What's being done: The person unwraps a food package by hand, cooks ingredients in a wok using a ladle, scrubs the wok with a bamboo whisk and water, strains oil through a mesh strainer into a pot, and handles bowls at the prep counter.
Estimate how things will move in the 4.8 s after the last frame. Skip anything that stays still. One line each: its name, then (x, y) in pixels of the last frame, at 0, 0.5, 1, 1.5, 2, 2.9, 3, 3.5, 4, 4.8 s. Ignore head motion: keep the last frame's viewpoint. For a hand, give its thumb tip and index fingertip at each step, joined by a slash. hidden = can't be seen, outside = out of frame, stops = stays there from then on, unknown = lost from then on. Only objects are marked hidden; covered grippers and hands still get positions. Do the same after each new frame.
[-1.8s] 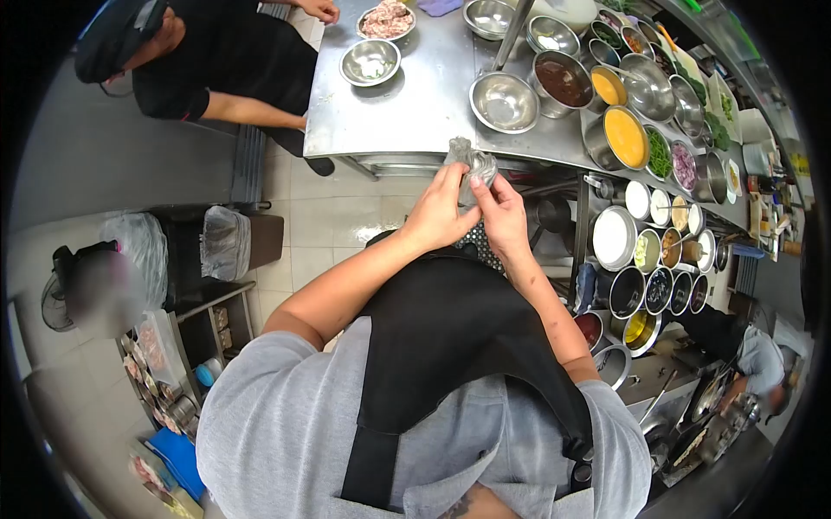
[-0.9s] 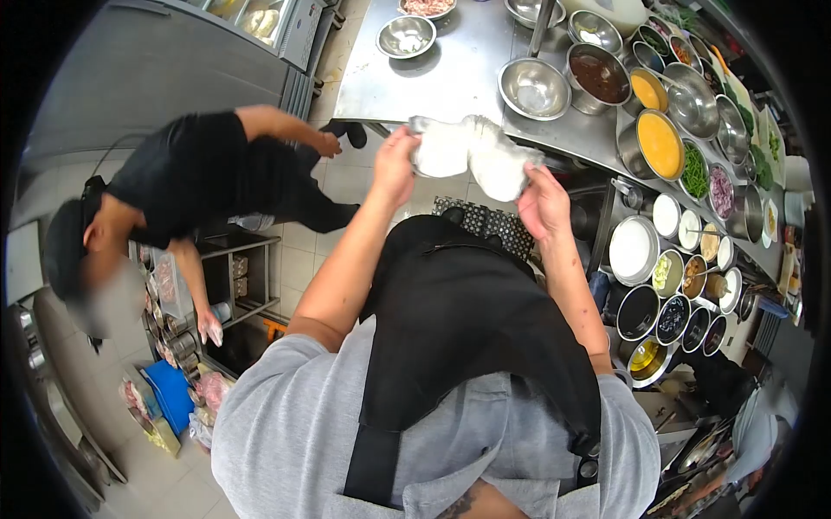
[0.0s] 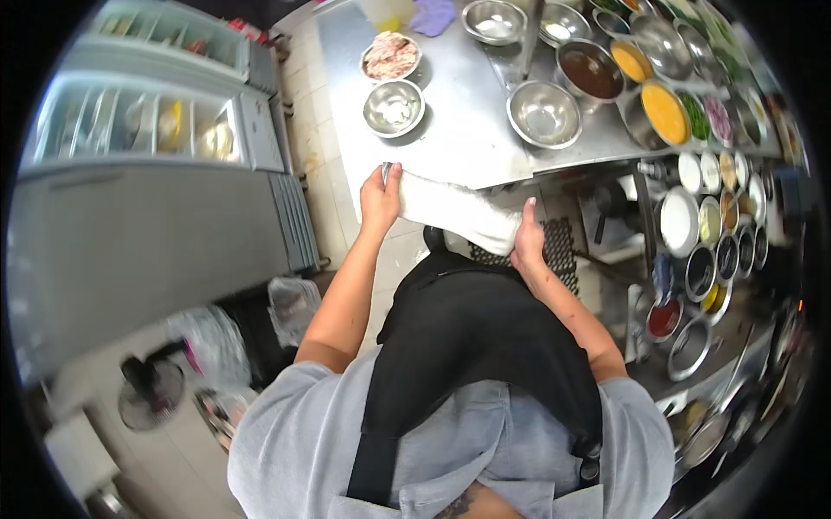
white cloth: (457, 209) (435, 154) (441, 197) (471, 212) (598, 312) (607, 482) (605, 482) (599, 482) (623, 466) (657, 440)
left hand: (398, 165)/(394, 171) (434, 83)/(422, 94) (473, 158)/(453, 157) (469, 167)/(451, 175) (602, 249)/(598, 247) (616, 483)/(620, 479) (610, 488)/(613, 485) (602, 480)/(606, 480) (633, 467)/(637, 462) (667, 432)/(673, 428)
right hand: (530, 197)/(508, 210) (480, 195)/(468, 194) (477, 203)/(464, 204) (520, 232)/(499, 239) (622, 356)/(622, 354) (603, 487)/(605, 487) (603, 487)/(606, 486) (577, 486)/(578, 477) (615, 488)/(619, 479) (656, 454)/(659, 448)

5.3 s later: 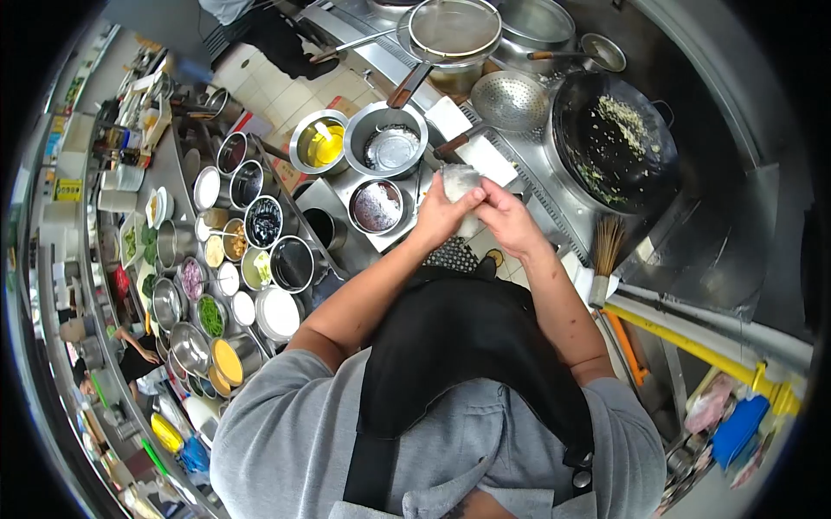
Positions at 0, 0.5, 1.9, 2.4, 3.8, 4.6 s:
white cloth: (461, 189) (400, 241) (408, 152) (440, 136) (436, 155) (466, 161)
long steel ladle: (574, 56) (574, 56) (603, 49) (549, 10) (538, 27) (678, 131)
left hand: (477, 190)/(456, 175) (405, 219)/(403, 220) (414, 134)/(426, 145) (450, 123)/(464, 136) (451, 149)/(454, 152) (482, 148)/(481, 150)
right hand: (471, 201)/(460, 182) (544, 45)/(526, 63) (605, 71)/(603, 76) (545, 36)/(549, 49) (536, 41)/(538, 50) (675, 159)/(672, 173)

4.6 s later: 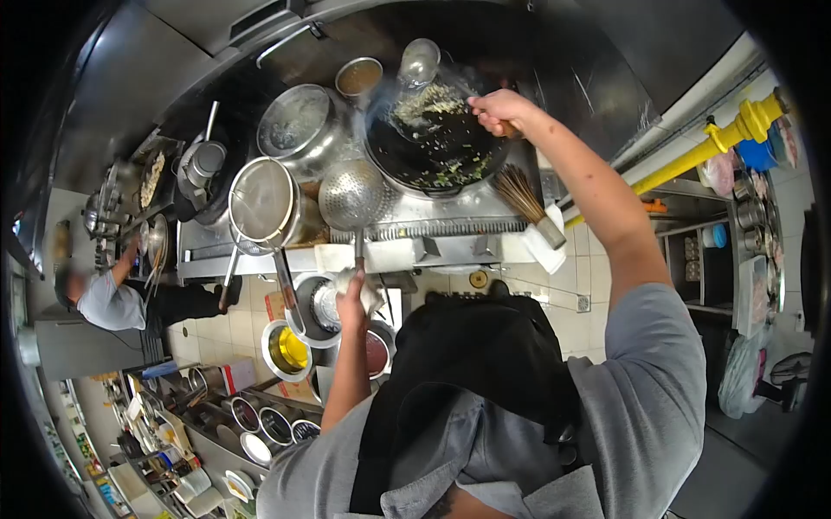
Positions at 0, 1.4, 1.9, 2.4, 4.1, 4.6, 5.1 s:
white cloth: (364, 293) (357, 305) (386, 268) (420, 253) (348, 298) (343, 291) (391, 212)
long steel ladle: (444, 80) (294, 137) (373, 104) (512, 140) (307, 97) (293, 127) (399, 133)
left hand: (361, 275)/(363, 273) (358, 290)/(363, 290) (386, 254)/(395, 253) (419, 236)/(428, 239) (345, 283)/(354, 284) (336, 276)/(350, 277) (381, 194)/(403, 181)
right hand: (468, 100)/(479, 113) (305, 149)/(306, 156) (406, 115)/(399, 130) (551, 184)/(552, 191) (315, 117)/(318, 128) (303, 132)/(305, 139) (411, 155)/(418, 166)

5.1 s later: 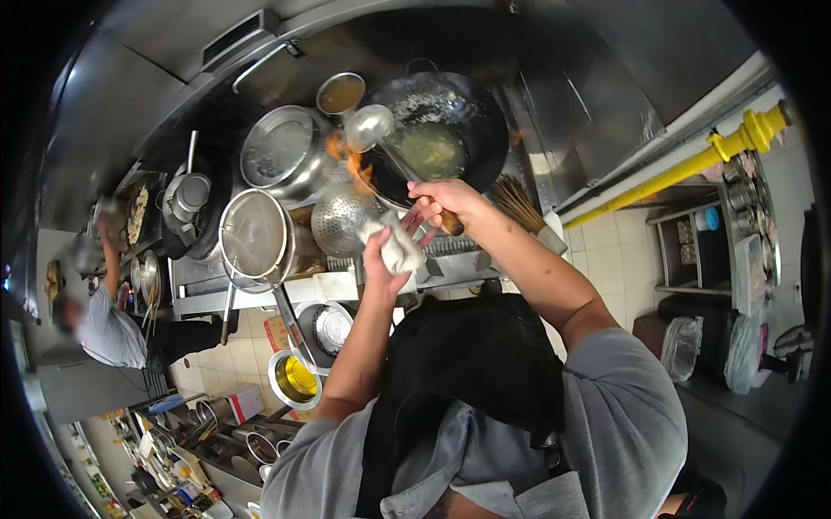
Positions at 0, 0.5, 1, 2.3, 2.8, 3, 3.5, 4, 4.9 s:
white cloth: (396, 247) (454, 232) (417, 251) (385, 226) (315, 264) (324, 269) (350, 299) (355, 306) (358, 320)
long steel ladle: (396, 161) (444, 187) (425, 195) (403, 169) (336, 172) (330, 168) (340, 179) (350, 187) (353, 216)
bamboo wok whisk: (523, 211) (526, 200) (534, 170) (449, 96) (466, 76) (414, 108) (448, 75) (427, 123) (469, 125)
left hand: (384, 230)/(404, 212) (447, 213)/(463, 210) (420, 222)/(432, 225) (385, 230)/(379, 226) (306, 262)/(310, 250) (314, 265)/(317, 249) (357, 299)/(343, 289) (366, 310)/(356, 297) (362, 319)/(346, 311)
right hand: (411, 184)/(419, 195) (530, 220)/(542, 219) (560, 206)/(560, 187) (473, 93)/(473, 92) (510, 102)/(491, 82) (472, 125)/(458, 108) (497, 115)/(480, 86) (497, 171)/(467, 138) (506, 119)/(493, 116)

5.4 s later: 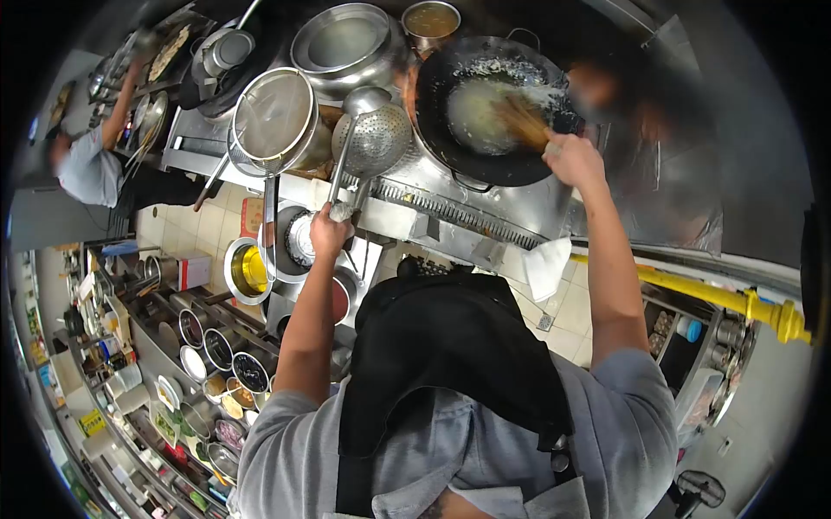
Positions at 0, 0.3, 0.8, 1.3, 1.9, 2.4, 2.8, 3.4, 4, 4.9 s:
white cloth: (340, 214) (340, 202) (431, 227) (466, 187) (452, 170) (451, 169) (456, 169) (459, 180) (461, 184) (454, 171)
bamboo wok whisk: (527, 125) (502, 119) (476, 162) (471, 90) (441, 97) (474, 61) (479, 61) (560, 71) (502, 174) (483, 89)
left hand: (346, 220)/(329, 204) (349, 206)/(334, 198) (420, 205)/(431, 205) (463, 169)/(476, 176) (462, 174)/(453, 184) (463, 167)/(451, 182) (465, 172)/(454, 183) (462, 169)/(467, 181) (462, 167)/(470, 175) (462, 174)/(458, 186)
right hand: (547, 157)/(546, 136) (520, 139)/(520, 126) (510, 167)/(501, 147) (488, 110)/(493, 88) (456, 129)/(454, 120) (467, 86)/(474, 86) (466, 90)/(480, 86) (578, 107)/(581, 96) (541, 175)/(540, 171) (496, 110)/(503, 108)

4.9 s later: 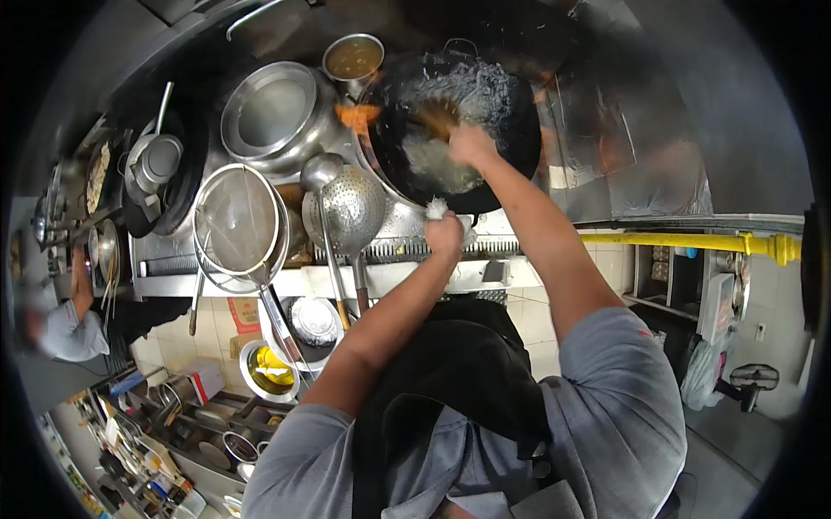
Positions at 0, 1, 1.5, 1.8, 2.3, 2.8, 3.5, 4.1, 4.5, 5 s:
white cloth: (439, 211) (433, 215) (389, 228) (389, 223) (452, 233) (475, 299) (430, 208) (441, 216) (436, 214) (444, 220)
bamboo wok whisk: (441, 121) (483, 164) (566, 165) (548, 154) (550, 154) (516, 206) (480, 61) (508, 64) (520, 81) (527, 182)
black wok: (454, 132) (457, 136) (461, 167) (471, 169) (528, 185) (524, 182) (453, 130) (451, 133) (455, 133) (462, 135)
left hand: (449, 213)/(448, 225) (437, 211)/(436, 215) (397, 229)/(394, 231) (401, 227)/(385, 226) (463, 244)/(428, 233) (480, 303)/(464, 299) (439, 209)/(427, 214) (450, 211)/(442, 217) (444, 211)/(443, 215) (445, 206)/(449, 202)
right hand: (463, 140)/(467, 133) (506, 199)/(505, 169) (588, 200)/(586, 171) (569, 183)/(565, 155) (565, 184)/(563, 158) (514, 242)/(515, 211) (487, 96)/(490, 80) (517, 99)/(519, 88) (530, 120)/(532, 112) (557, 200)/(544, 184)

